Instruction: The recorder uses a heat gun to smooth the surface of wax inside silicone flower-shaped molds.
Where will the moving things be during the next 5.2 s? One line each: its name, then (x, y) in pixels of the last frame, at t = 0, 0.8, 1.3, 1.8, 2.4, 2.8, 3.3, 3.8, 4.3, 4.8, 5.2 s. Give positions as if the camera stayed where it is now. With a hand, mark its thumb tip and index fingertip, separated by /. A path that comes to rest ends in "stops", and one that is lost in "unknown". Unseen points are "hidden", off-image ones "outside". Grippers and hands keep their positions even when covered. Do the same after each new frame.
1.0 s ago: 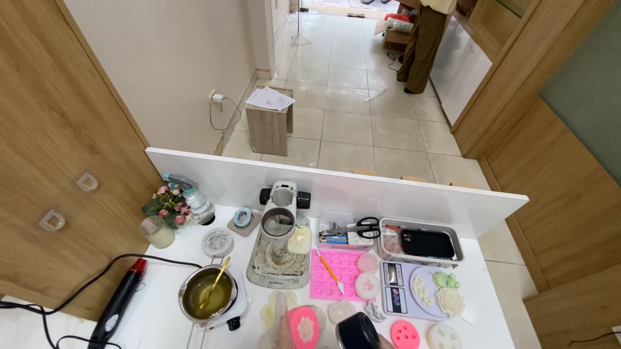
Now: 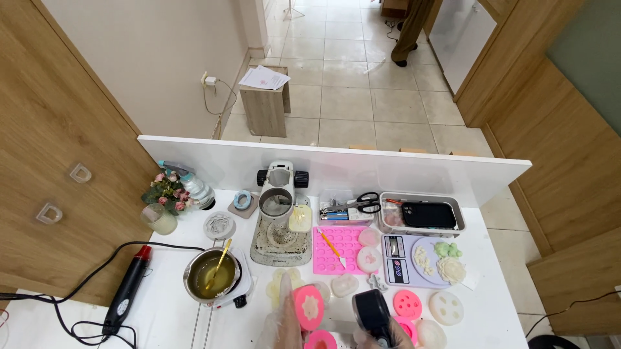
dark navy handheld blower: (373, 313) (376, 298) (355, 311) (357, 306) (350, 321) (354, 317) (344, 328) (354, 321) (351, 321) (346, 322) (344, 325)
right hand: (361, 333)/(358, 310) (362, 320)/(366, 308) (350, 336)/(353, 315) (343, 333)/(349, 314) (338, 343)/(345, 325) (343, 340)/(349, 321) outside/(343, 328) outside/(346, 328) (342, 344)/(349, 323) (332, 348)/(339, 329) (337, 346)/(345, 332)

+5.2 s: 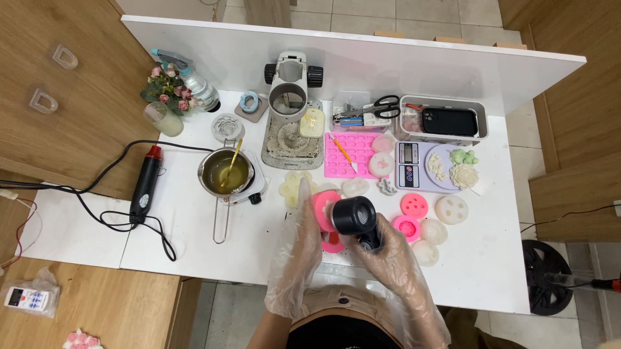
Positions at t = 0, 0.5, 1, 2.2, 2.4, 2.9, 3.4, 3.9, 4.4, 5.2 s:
pink silicone flower mold with white wax: (327, 209) (330, 210) (328, 209) (333, 214) (331, 213) (330, 211) (327, 213) (331, 212) (329, 207) (337, 97)
dark navy handheld blower: (356, 220) (362, 216) (352, 219) (362, 214) (360, 219) (359, 213) (351, 222) (355, 216) (359, 204) (420, 119)
left hand: (306, 197)/(317, 186) (311, 201)/(313, 181) (314, 200)/(328, 189) (319, 200)/(332, 208) (325, 212)/(307, 196) (326, 229)/(323, 200) (304, 231)/(319, 199) (308, 238)/(314, 201) (347, 254)/(327, 224) (295, 65)/(328, 77)
right hand: (348, 237)/(356, 227) (349, 235)/(357, 223) (349, 239)/(356, 227) (355, 235)/(362, 220) (357, 238)/(363, 223) (354, 236)/(362, 222) (352, 240)/(359, 227) (357, 237)/(361, 217) (353, 227)/(357, 208) (389, 147)/(403, 124)

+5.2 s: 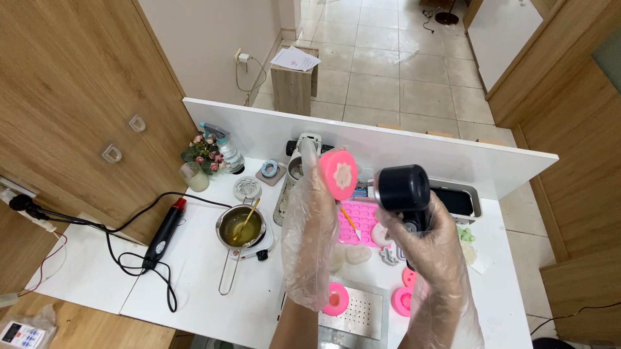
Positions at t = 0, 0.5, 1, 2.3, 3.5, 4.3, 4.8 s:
pink silicone flower mold with white wax: (339, 174) (338, 186) (337, 195) (338, 210) (342, 212) (341, 213) (349, 216)
dark navy handheld blower: (404, 194) (390, 214) (394, 217) (400, 225) (383, 226) (379, 229) (391, 218)
left hand: (310, 153)/(333, 160) (301, 158)/(341, 162) (320, 193)/(308, 160) (323, 213)/(321, 186) (324, 206)/(326, 188) (332, 219)/(315, 181) (322, 194)/(351, 207)
right hand: (380, 214)/(391, 197) (374, 229)/(384, 204) (375, 231)/(387, 209) (378, 246)/(386, 225) (366, 242)/(375, 221) (366, 246)/(374, 224) (368, 240)/(378, 221)

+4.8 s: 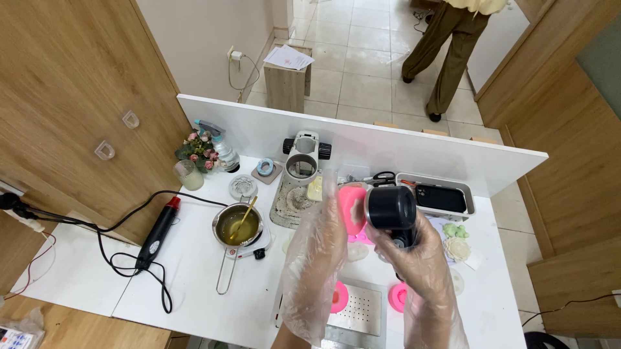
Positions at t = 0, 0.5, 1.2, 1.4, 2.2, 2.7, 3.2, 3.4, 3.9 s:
dark navy handheld blower: (392, 213) (391, 220) (406, 217) (407, 213) (397, 223) (404, 221) (393, 224) (400, 221) (388, 223)
left hand: (327, 187)/(354, 201) (327, 181)/(358, 190) (331, 200)/(342, 191) (330, 202)/(333, 193) (331, 194)/(336, 184) (330, 194)/(342, 190) (325, 187)/(347, 202) (325, 189)/(350, 198) (328, 183)/(346, 204)
right hand: (369, 235)/(378, 216) (373, 238)/(383, 216) (383, 234)/(391, 219) (383, 235)/(392, 217) (376, 240)/(386, 221) (380, 240)/(390, 220) (380, 241)/(388, 220) (378, 241)/(387, 222) (375, 241)/(382, 219)

